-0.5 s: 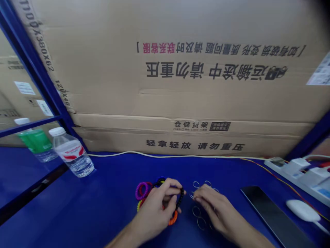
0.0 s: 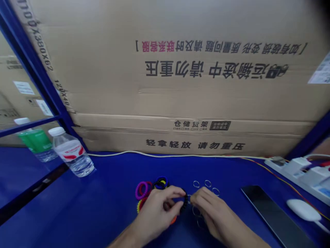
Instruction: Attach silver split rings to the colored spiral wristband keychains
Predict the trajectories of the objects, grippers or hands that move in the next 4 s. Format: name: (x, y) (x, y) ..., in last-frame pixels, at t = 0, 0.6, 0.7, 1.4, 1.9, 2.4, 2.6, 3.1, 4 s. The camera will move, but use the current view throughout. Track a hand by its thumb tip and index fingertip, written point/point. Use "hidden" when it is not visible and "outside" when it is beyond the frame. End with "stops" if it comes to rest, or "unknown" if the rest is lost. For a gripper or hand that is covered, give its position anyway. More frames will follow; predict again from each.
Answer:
silver split ring: (190, 199) (191, 204) (191, 205) (192, 200) (192, 198) (193, 199) (193, 200) (194, 203) (195, 204)
left hand: (183, 203)/(187, 198) (183, 208)/(191, 200) (182, 208)/(191, 200) (184, 206)/(188, 198) (185, 204)/(187, 194) (183, 207)/(189, 196) (183, 207)/(190, 196) (184, 209)/(190, 197) (181, 207)/(193, 200)
right hand: (199, 206)/(191, 212) (193, 204)/(190, 201) (193, 206)/(191, 204) (195, 197)/(192, 203) (195, 198)/(193, 201) (196, 199)/(194, 207) (195, 197)/(191, 208) (195, 196)/(193, 208) (196, 196)/(199, 208)

